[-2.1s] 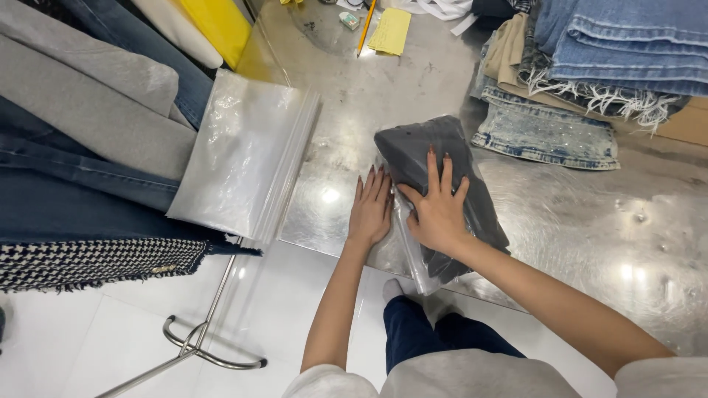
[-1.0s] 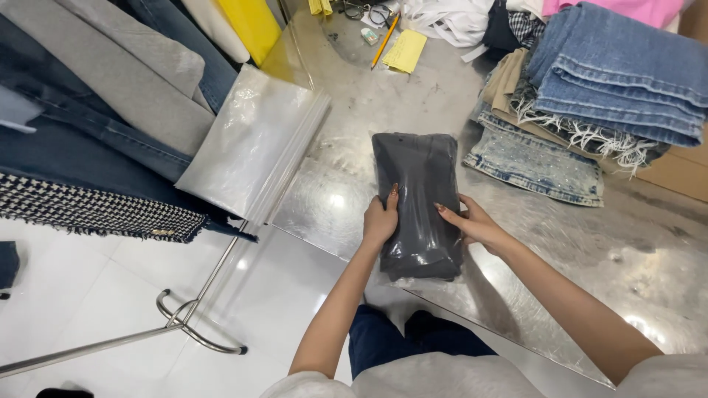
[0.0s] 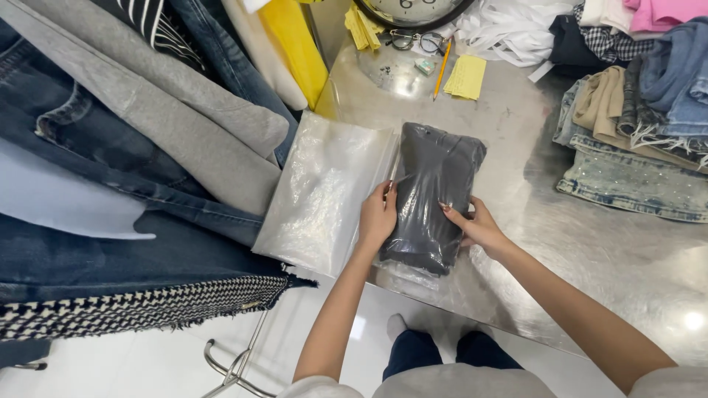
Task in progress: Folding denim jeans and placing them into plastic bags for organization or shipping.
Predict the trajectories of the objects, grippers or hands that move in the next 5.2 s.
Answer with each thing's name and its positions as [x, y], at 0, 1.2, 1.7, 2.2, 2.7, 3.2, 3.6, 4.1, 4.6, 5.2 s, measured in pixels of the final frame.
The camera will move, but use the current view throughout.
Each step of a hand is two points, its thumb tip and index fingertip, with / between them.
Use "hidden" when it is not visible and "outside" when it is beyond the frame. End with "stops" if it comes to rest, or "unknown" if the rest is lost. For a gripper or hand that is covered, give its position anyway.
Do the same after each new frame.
dark jeans packed in clear plastic: [433, 200] [422, 189] stops
clear plastic zip bag: [325, 193] [492, 211] [666, 308] outside outside [637, 294] [631, 285] [649, 291] [666, 280] [636, 270]
left hand: [390, 190]/[386, 182] [515, 237]/[511, 209] [582, 268]/[572, 264] outside [606, 227]/[596, 240] [604, 258]/[587, 223] [614, 270]/[618, 239] outside outside outside
right hand: [442, 203]/[466, 197] [532, 215]/[525, 203] outside outside outside outside outside outside outside outside

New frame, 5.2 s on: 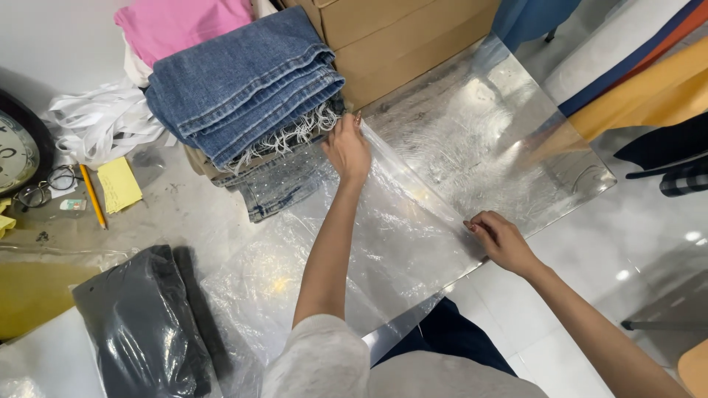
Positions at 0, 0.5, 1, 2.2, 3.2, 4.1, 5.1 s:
clear plastic zip bag: [337, 260] [342, 249] [361, 250] [380, 237] [380, 237] [380, 237] [337, 254]
folded blue jeans: [243, 86] [243, 86] [243, 86] [253, 90] [235, 91] [335, 92] [531, 147]
left hand: [355, 128]/[357, 124] [372, 118]/[377, 122] [365, 183]/[359, 169] [158, 103]/[157, 101] [194, 81]/[135, 84] [347, 197]/[264, 187] [418, 204]/[417, 199]
right hand: [472, 226]/[470, 227] [470, 230]/[467, 225] [429, 205]/[454, 207] [247, 104]/[231, 67] [305, 94]/[309, 86] [351, 65]/[352, 59] [538, 104]/[518, 120]

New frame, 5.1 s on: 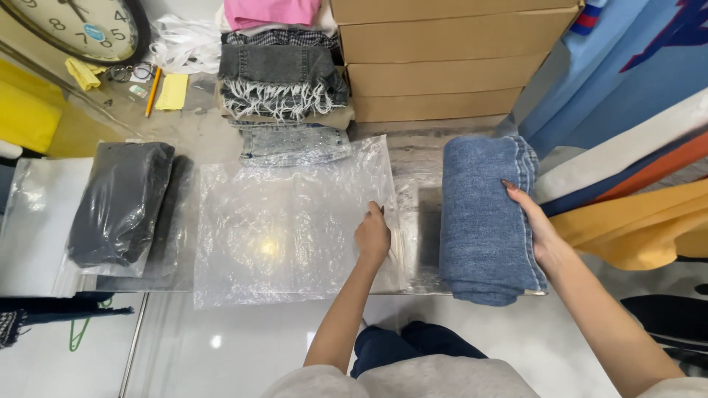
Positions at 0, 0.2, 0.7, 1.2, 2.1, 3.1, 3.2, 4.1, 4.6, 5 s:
clear plastic zip bag: [297, 227] [299, 229] [284, 230] [297, 238] [321, 232] [309, 233] [312, 215] [295, 207] [287, 212] [284, 213]
folded blue jeans: [489, 218] [457, 229] [416, 264] [338, 258] [261, 242] [212, 214] [203, 208] [211, 217] stops
left hand: [378, 220]/[379, 215] [387, 223]/[381, 218] [350, 216]/[346, 219] [386, 257]/[380, 250] [328, 331]/[331, 338] [272, 292]/[275, 291] [268, 284]/[270, 284] [351, 305]/[361, 312] [335, 316]/[349, 323] [332, 319]/[345, 328]
right hand: [505, 181]/[494, 192] [473, 189]/[465, 203] [396, 241]/[402, 221] [332, 237]/[346, 230] [253, 207]/[285, 204] [223, 218]/[265, 200] [217, 213]/[257, 194] [365, 295]/[377, 316] [331, 320]/[348, 333] [330, 308]/[347, 315]

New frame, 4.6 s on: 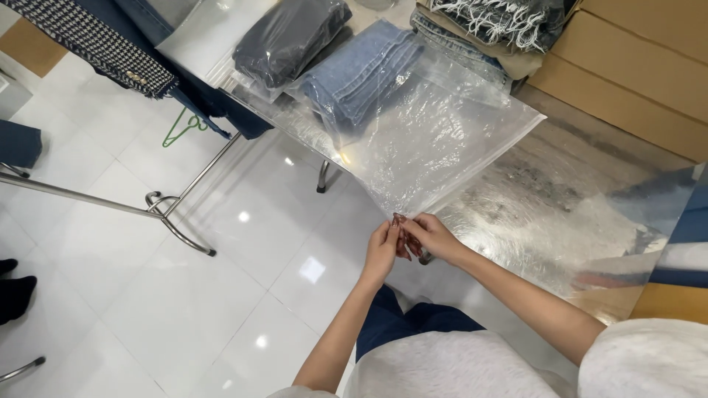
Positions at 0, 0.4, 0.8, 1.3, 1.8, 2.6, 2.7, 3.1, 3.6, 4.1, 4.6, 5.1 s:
clear plastic zip bag: [412, 116] [412, 112] [402, 119] [405, 125] [411, 123] [399, 132] [399, 144] [395, 149] [388, 136] [398, 148] [393, 135] [382, 76]
folded blue jeans: [361, 74] [361, 74] [361, 74] [361, 74] [361, 67] [365, 76] [371, 88] [372, 93] [381, 97] [390, 121] [385, 114] [380, 58]
left hand: [397, 223]/[405, 236] [399, 220]/[405, 233] [372, 224]/[375, 237] [381, 234]/[383, 250] [336, 154]/[346, 164] [325, 148]/[330, 154] [320, 158]/[323, 163] [322, 144]/[329, 151] [304, 119]/[311, 124] [310, 109]/[317, 123] [305, 103]/[307, 109] [284, 55]/[288, 58]
right hand: [398, 220]/[405, 239] [407, 207]/[417, 223] [469, 166]/[474, 178] [528, 140]/[524, 145] [506, 111]/[501, 117] [444, 88]/[448, 95] [449, 104]/[452, 112] [447, 98]/[446, 112] [456, 79]/[454, 88] [470, 84]/[466, 96] [468, 77]/[472, 86] [467, 10]/[464, 19]

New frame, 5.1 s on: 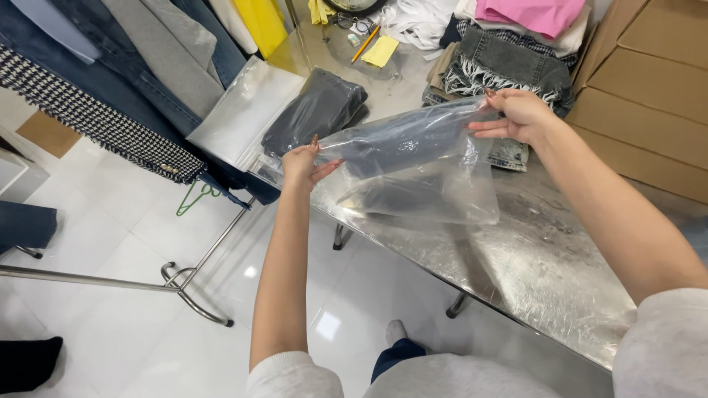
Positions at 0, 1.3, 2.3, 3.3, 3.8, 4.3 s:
clear plastic zip bag: [412, 157] [431, 203] [436, 199] [439, 212] stops
folded blue jeans: [409, 142] [440, 208] [434, 190] [439, 199] stops
left hand: [317, 146]/[319, 146] [373, 254]/[380, 268] [399, 171]/[396, 174] stops
right hand: [488, 95]/[485, 103] [508, 201]/[511, 218] [412, 177]/[414, 178] [403, 198]/[410, 208] [390, 223]/[396, 217] [391, 228]/[399, 224]

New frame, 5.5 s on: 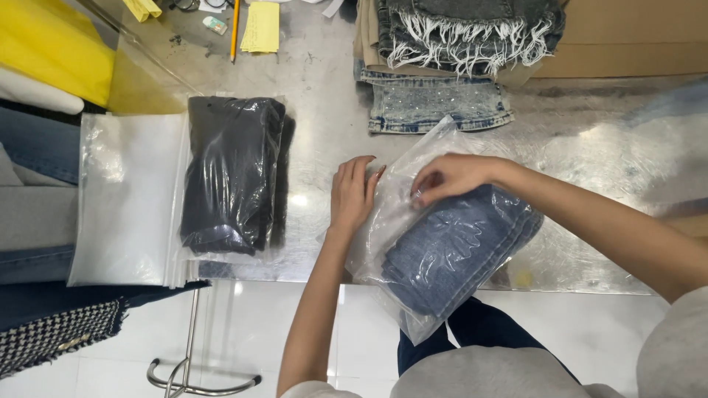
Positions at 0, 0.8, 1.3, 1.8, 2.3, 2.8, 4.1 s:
clear plastic zip bag: [442, 230] [442, 230] [441, 231] [438, 230] [438, 232] [453, 227] [501, 221]
folded blue jeans: [461, 245] [461, 237] [462, 239] [469, 237] [464, 218] [474, 224] [521, 218]
left hand: [381, 177]/[376, 163] [392, 242]/[408, 222] [350, 259]/[354, 231] [437, 254]/[418, 223] [443, 258]/[421, 234] [380, 236]/[359, 221] [469, 231]/[457, 192]
right hand: [423, 209]/[414, 194] [391, 158]/[427, 134] [434, 145]/[430, 134] [535, 198]/[530, 184] [483, 153]/[504, 117] [436, 219]/[431, 199] [505, 240]/[498, 200]

